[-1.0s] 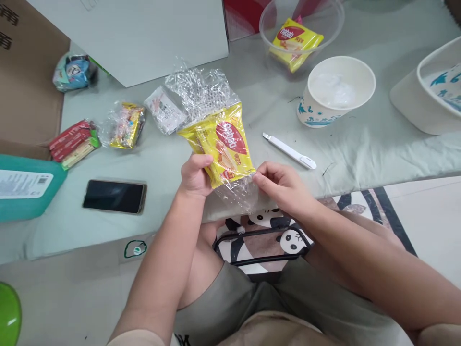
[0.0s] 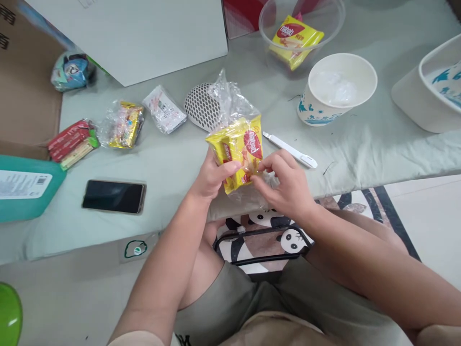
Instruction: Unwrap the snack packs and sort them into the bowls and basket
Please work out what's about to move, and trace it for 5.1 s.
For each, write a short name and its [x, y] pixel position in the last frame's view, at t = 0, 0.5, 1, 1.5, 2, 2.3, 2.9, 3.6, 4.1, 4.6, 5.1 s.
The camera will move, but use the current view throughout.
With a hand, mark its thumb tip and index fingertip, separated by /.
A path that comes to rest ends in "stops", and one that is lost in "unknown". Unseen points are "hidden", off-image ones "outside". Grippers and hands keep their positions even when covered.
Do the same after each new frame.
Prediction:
yellow wafer snack packs: [239, 153] [228, 150] [243, 174] [233, 171] [226, 154] [240, 154] [233, 157] [233, 152] [234, 152] [237, 153] [238, 155]
clear plastic wrap sheet: [238, 139] [245, 157] [254, 183] [255, 172] [258, 151] [256, 157] [246, 161] [240, 164] [238, 164] [214, 162] [230, 161]
left hand: [242, 164]/[239, 137] [222, 144]/[230, 133] [245, 169]/[248, 156] [225, 158]/[243, 156] [214, 139]/[229, 139] [237, 142]/[237, 141] [224, 148]/[216, 168] [225, 164]/[217, 175] [219, 160]/[211, 174] [176, 157]/[170, 169] [189, 144]/[203, 136]
right hand: [255, 176]/[259, 175] [283, 148]/[289, 157] [273, 159]/[282, 148] [289, 137]/[294, 149] [321, 128]/[326, 138] [272, 161]/[275, 157] [252, 174]/[244, 159] [245, 173]/[236, 163] [242, 176]/[233, 162] [246, 173]/[241, 160] [245, 174]/[241, 162]

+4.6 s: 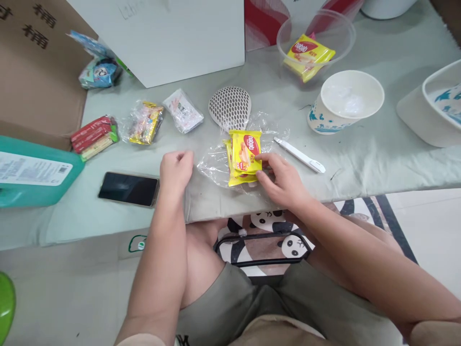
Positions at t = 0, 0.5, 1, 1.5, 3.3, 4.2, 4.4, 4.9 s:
yellow wafer snack packs: [245, 156] [246, 157] [248, 157] [248, 155] [309, 37] stops
clear plastic wrap sheet: [227, 161] [242, 161] [225, 162] [220, 174] [249, 158] [241, 172] [235, 180] [255, 219]
left hand: [192, 154]/[186, 165] [205, 143]/[219, 136] [184, 133]/[179, 126] [196, 180]/[186, 146] unknown
right hand: [258, 172]/[253, 161] [257, 174]/[253, 162] [257, 174]/[253, 162] [256, 174]/[252, 162] [252, 169]/[248, 165] [277, 164]/[270, 160] [281, 184]/[273, 184] [287, 192]/[289, 192]

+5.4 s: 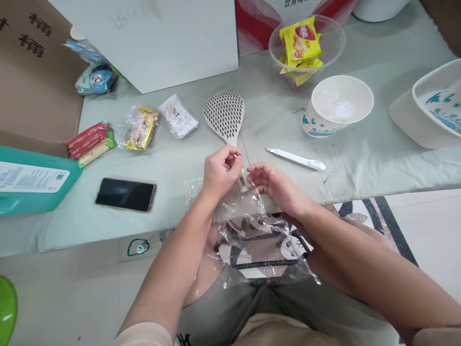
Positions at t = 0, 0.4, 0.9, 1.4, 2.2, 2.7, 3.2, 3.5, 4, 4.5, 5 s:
clear plastic wrap sheet: [245, 231] [240, 223] [278, 199] [251, 154] [246, 168] [243, 167] [244, 168] [246, 170] [247, 165] [248, 156] [251, 149]
left hand: [240, 159]/[242, 160] [241, 161]/[244, 164] [258, 179]/[258, 169] [198, 130]/[195, 136] [202, 138]/[201, 142] [187, 136]/[182, 138] [193, 142]/[189, 140] [204, 162]/[201, 152] [189, 147]/[181, 151] [193, 134]/[186, 141] [208, 150]/[206, 149]
right hand: [257, 177]/[245, 171] [245, 214]/[231, 188] [279, 165]/[282, 163] [291, 147]/[266, 148] [302, 148]/[318, 118] [302, 148]/[301, 133] [302, 148]/[296, 137] [289, 160]/[291, 144] [307, 151]/[313, 158] [290, 157]/[304, 158] [296, 143]/[300, 148]

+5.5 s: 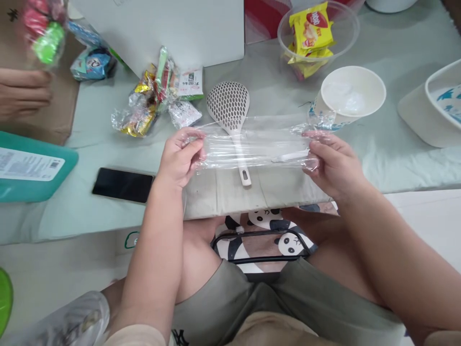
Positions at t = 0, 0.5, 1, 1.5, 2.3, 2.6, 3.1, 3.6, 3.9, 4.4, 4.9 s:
clear plastic wrap sheet: [256, 144] [260, 149] [252, 146] [257, 147] [232, 191] [254, 198] [246, 181] [247, 179] [292, 148] [277, 169] [242, 180]
left hand: [207, 143]/[202, 138] [194, 129]/[195, 143] [209, 139]/[193, 133] [205, 141]/[199, 137] [221, 145]/[210, 123] [255, 146]/[252, 136] [237, 124]/[219, 108] [216, 126]/[218, 132] [243, 159]/[234, 149] [259, 208]/[246, 213] [243, 164]/[259, 154]
right hand: [303, 145]/[304, 138] [336, 128]/[324, 144] [302, 146]/[309, 148] [300, 146]/[309, 143] [267, 184]/[266, 186] [242, 195]/[241, 194] [240, 211]/[240, 215] [271, 235]/[249, 237] [354, 154]/[290, 143] [296, 137]/[282, 151] [253, 229]/[242, 229]

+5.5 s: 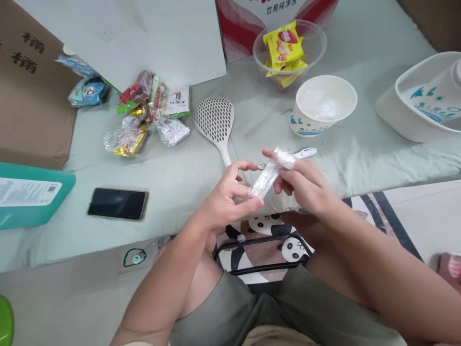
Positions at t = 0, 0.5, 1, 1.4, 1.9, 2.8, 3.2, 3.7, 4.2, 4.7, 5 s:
clear plastic wrap sheet: [268, 173] [247, 195] [253, 191] [250, 187] [236, 169] [251, 155] [329, 81] [313, 110] [313, 110] hidden hidden
left hand: [265, 204]/[259, 208] [246, 178]/[265, 186] [259, 202]/[260, 193] [262, 197]/[257, 187] [246, 178]/[242, 162] [264, 158]/[253, 142] [341, 85]/[341, 73] [314, 113]/[325, 109] [287, 114]/[278, 132] [193, 158]/[198, 144] [187, 163]/[181, 145]
right hand: [277, 175]/[259, 174] [253, 220]/[254, 228] [257, 205]/[257, 209] [256, 199]/[252, 195] [260, 182]/[251, 172] [248, 206]/[241, 204] [326, 108]/[322, 123] [326, 116]/[325, 95] [359, 109]/[332, 97] [243, 173]/[238, 179] [208, 162]/[199, 153]

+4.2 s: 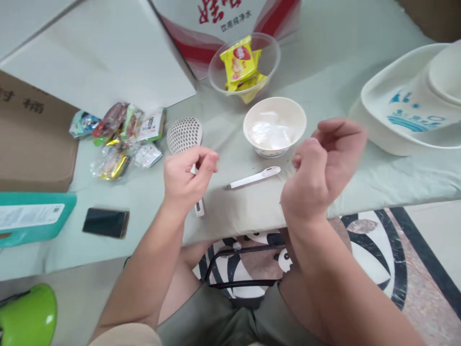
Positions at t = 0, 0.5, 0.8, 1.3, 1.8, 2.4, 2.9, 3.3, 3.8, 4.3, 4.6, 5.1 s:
white utility knife: [253, 178] [253, 178] [253, 178] [253, 178] [253, 178] [253, 178] [253, 178] [253, 178] [253, 178] [241, 185] [237, 180] [227, 187]
wrapped white and green snack bundle: [146, 127] [146, 127] [146, 127] [151, 134] [144, 119] [172, 177] [191, 178] [194, 172] [193, 170] [187, 173] [189, 181] [200, 185]
left hand: [216, 153]/[218, 166] [162, 184]/[163, 171] [156, 189]/[151, 172] [145, 184]/[144, 169] [140, 182]/[145, 180] [160, 198]/[166, 160] [163, 193]/[195, 183] [196, 211]/[201, 191] [189, 194]/[167, 154] [185, 189]/[162, 151] [188, 195]/[188, 176] [197, 199]/[202, 181]
right hand: [285, 147]/[263, 131] [195, 204]/[192, 209] [170, 190]/[160, 183] [160, 141]/[148, 130] [154, 129]/[143, 118] [198, 198]/[162, 185] [196, 203]/[195, 195] [194, 196]/[199, 194] [216, 188]/[207, 183] [238, 189]/[236, 185] [231, 186]/[232, 177] [220, 191]/[219, 185]

